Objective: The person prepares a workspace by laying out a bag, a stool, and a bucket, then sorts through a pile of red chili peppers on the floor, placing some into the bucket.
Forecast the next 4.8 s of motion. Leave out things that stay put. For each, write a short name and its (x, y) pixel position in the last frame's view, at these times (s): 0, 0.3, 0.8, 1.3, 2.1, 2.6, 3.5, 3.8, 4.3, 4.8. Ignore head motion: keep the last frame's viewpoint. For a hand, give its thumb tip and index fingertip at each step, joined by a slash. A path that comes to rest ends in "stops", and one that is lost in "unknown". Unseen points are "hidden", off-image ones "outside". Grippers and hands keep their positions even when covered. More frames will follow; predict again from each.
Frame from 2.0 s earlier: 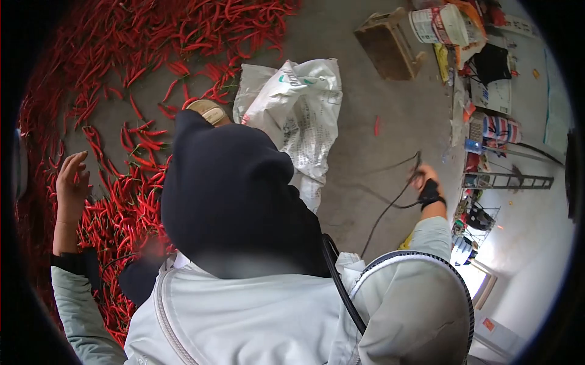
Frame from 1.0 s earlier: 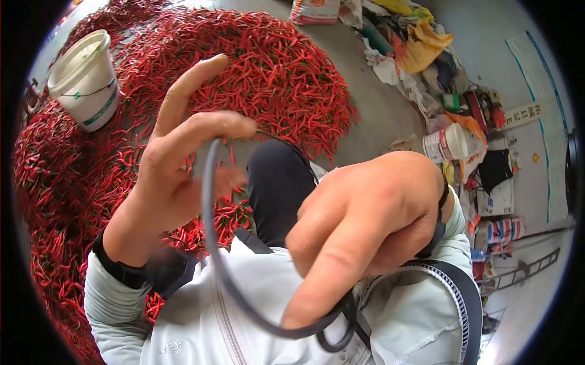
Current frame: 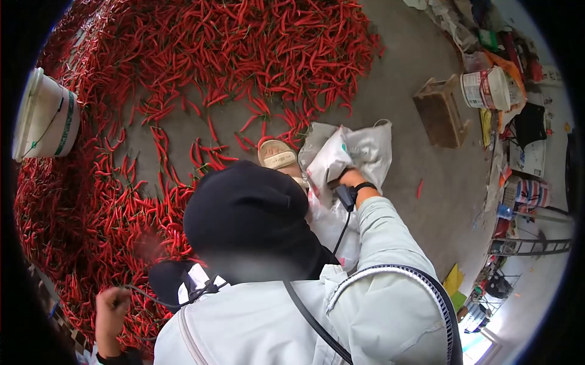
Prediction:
white woven sack: (347, 173) (347, 193) (341, 197) (344, 196) (344, 196) hidden hidden hidden hidden hidden
left hand: (126, 301)/(128, 296) (85, 271)/(87, 266) (90, 241)/(94, 230) (61, 256)/(63, 244) outside (370, 52)/(355, 57) (355, 213)/(345, 209) (365, 215)/(351, 216) (342, 204)/(335, 199) (305, 225)/(303, 223)
right hand: (332, 184)/(336, 169) (335, 213)/(338, 199) (337, 223)/(331, 214) (389, 126)/(394, 122) (380, 88)/(393, 86) (376, 87)/(388, 83) (380, 81)/(378, 74) (368, 80)/(375, 70) (372, 80)/(378, 69) (372, 5)/(376, 6)

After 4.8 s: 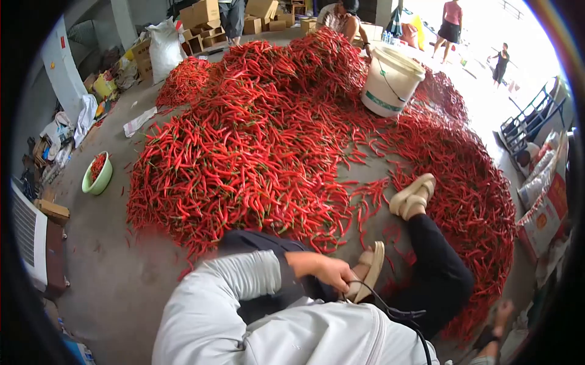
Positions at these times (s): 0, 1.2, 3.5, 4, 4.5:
left hand: (346, 292)/(343, 292) (300, 189)/(299, 181) (324, 247)/(325, 244) (320, 249)/(322, 247) (338, 191)/(339, 192)
right hand: (502, 304)/(503, 306) (364, 216)/(364, 205) (384, 209)/(378, 197) (406, 98)/(405, 91) (356, 184)/(353, 179)

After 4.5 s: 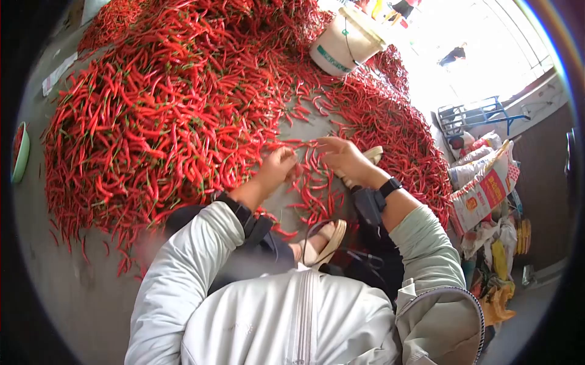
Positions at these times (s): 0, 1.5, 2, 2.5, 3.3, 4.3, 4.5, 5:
white plastic bucket with green stripe: (346, 42) (346, 42) (346, 42) (345, 41) (351, 132) (334, 85) (334, 91) (333, 78)
left hand: (297, 159)/(297, 160) (234, 159)/(232, 137) (230, 166)/(229, 143) (231, 165)/(230, 142) stops
right hand: (322, 155)/(316, 147) (395, 74)/(403, 71) (367, 41)/(381, 28) (352, 48)/(357, 41) (394, 143)/(403, 125) (353, 99)/(361, 86) (359, 113)/(365, 101) (352, 88)/(356, 72)

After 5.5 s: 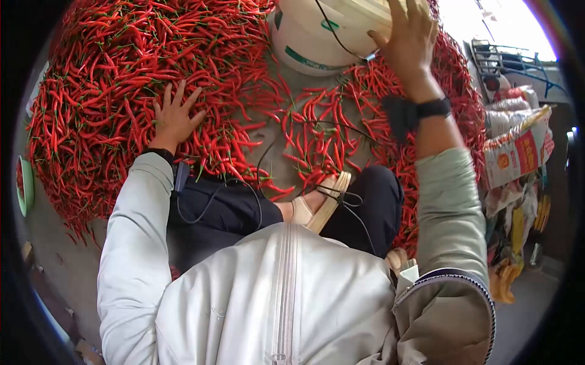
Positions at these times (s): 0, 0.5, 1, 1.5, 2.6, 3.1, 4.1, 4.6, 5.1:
white plastic bucket with green stripe: (334, 32) (338, 52) stops
left hand: (202, 113)/(199, 87) (291, 187)/(296, 158) (294, 278)/(307, 278) (298, 242)/(314, 239) (295, 160)/(308, 150) (243, 163)/(251, 135) (249, 119)/(256, 98) (254, 144)/(258, 135) (247, 167)/(258, 136)
right hand: (380, 26)/outside (293, 242)/(282, 225) (386, 186)/(386, 160) (322, 162)/(319, 145) (344, 164)/(339, 152) (297, 170)/(283, 153) (345, 119)/(339, 111) (361, 143)/(357, 130) (296, 195)/(289, 189)

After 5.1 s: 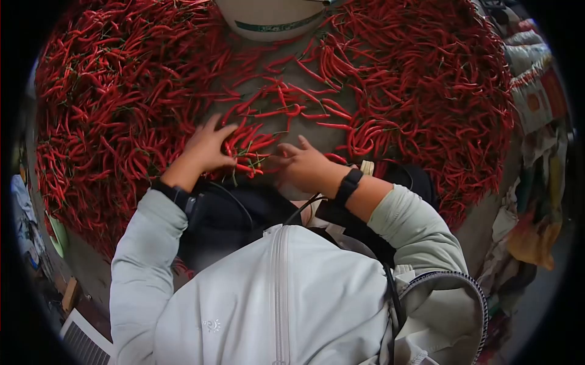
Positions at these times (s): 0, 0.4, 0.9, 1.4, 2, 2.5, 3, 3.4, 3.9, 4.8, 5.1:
left hand: (229, 162)/(232, 126) (252, 162)/(259, 137) (277, 124)/(288, 92) (303, 154)/(311, 141) (179, 125)/(174, 100) (195, 131)/(192, 114) (205, 105)/(203, 98) (258, 134)/(257, 125) (255, 151)/(252, 145) (268, 135)/(262, 129) (265, 131)/(260, 125)
right hand: (291, 179)/(283, 175) (358, 88)/(355, 82) (368, 88)/(368, 78) (435, 77)/(440, 61) (354, 143)/(339, 133) (362, 114)/(359, 109) (371, 131)/(371, 121) (398, 144)/(396, 138) (506, 119)/(497, 117) (460, 112)/(456, 111) (463, 114)/(461, 118)

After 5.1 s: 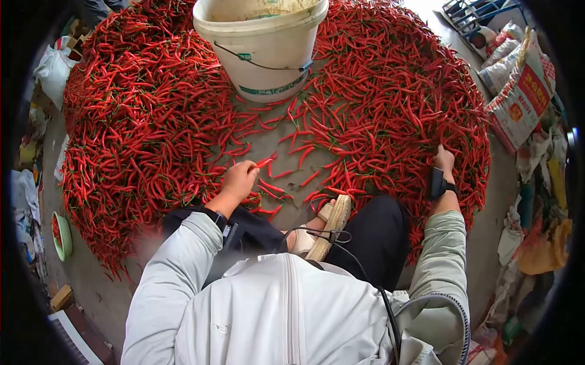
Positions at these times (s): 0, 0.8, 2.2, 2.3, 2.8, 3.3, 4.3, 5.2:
left hand: (258, 170)/(254, 166) (238, 140)/(232, 121) (245, 148)/(246, 131) (247, 161)/(244, 138) (255, 176)/(259, 163) (290, 173)/(298, 160) (306, 172)/(313, 155) (264, 169)/(268, 152)
right hand: (436, 143)/(436, 148) (292, 157)/(285, 140) (377, 173)/(376, 164) (368, 177)/(371, 157) (316, 189)/(299, 180) (354, 159)/(353, 156) (314, 172)/(315, 164) (375, 179)/(367, 164)

